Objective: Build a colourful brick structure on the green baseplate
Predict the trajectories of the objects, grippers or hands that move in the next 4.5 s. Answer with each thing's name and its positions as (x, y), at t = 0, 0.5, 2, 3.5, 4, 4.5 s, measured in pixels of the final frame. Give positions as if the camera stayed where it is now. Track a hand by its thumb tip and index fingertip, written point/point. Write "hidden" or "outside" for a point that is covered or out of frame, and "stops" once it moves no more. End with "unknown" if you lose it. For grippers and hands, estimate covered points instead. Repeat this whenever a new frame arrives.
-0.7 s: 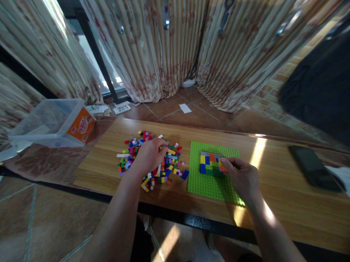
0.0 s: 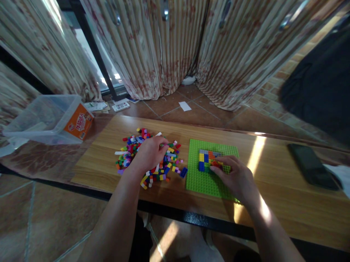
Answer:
left hand: (167, 146)/(169, 146) (167, 146)/(169, 147) (167, 147)/(169, 149) (167, 148)/(170, 149) (168, 148)/(170, 149) (206, 168)/(210, 162)
right hand: (212, 165)/(215, 161) (219, 164)/(217, 161) (216, 166)/(214, 167) (214, 167)/(212, 165) (217, 165)/(216, 162) (219, 164)/(220, 162)

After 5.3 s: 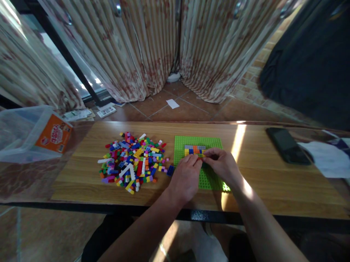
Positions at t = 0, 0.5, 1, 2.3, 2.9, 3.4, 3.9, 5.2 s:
green baseplate with brick structure: (200, 162) (200, 162) (209, 166) (204, 176) (199, 176) stops
dark blue brick: (171, 170) (171, 170) (171, 170) (171, 170) (170, 172) (176, 166) (179, 167) (166, 166)
left hand: (199, 170)/(204, 164) (199, 171)/(202, 164) (204, 178)/(212, 166) (170, 146)/(177, 142) (159, 141)/(164, 138) (167, 145)/(172, 143) (163, 144)/(168, 141) (167, 152)/(174, 148)
right hand: (203, 158)/(203, 156) (203, 158)/(201, 155) (206, 153)/(203, 148) (207, 165)/(219, 178) (165, 178)/(166, 166) (171, 170)/(175, 164) (173, 173)/(179, 165) (186, 158)/(185, 153)

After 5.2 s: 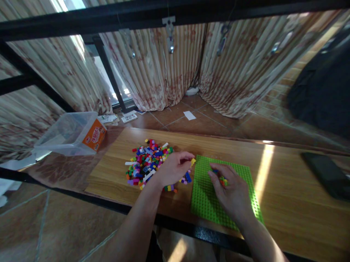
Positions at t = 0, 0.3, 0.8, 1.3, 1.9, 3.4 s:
yellow brick: (192, 162) (213, 170) (225, 171) (217, 171) stops
left hand: (191, 163)/(198, 160) (212, 170)/(217, 163) (206, 166)/(211, 161) (210, 169)/(214, 162) (216, 170)/(215, 161) (215, 176)/(217, 166)
right hand: (211, 172)/(209, 166) (213, 179)/(214, 165) (223, 175)/(226, 168) (216, 175)/(216, 168) (216, 174)/(216, 167) (219, 171)/(218, 169)

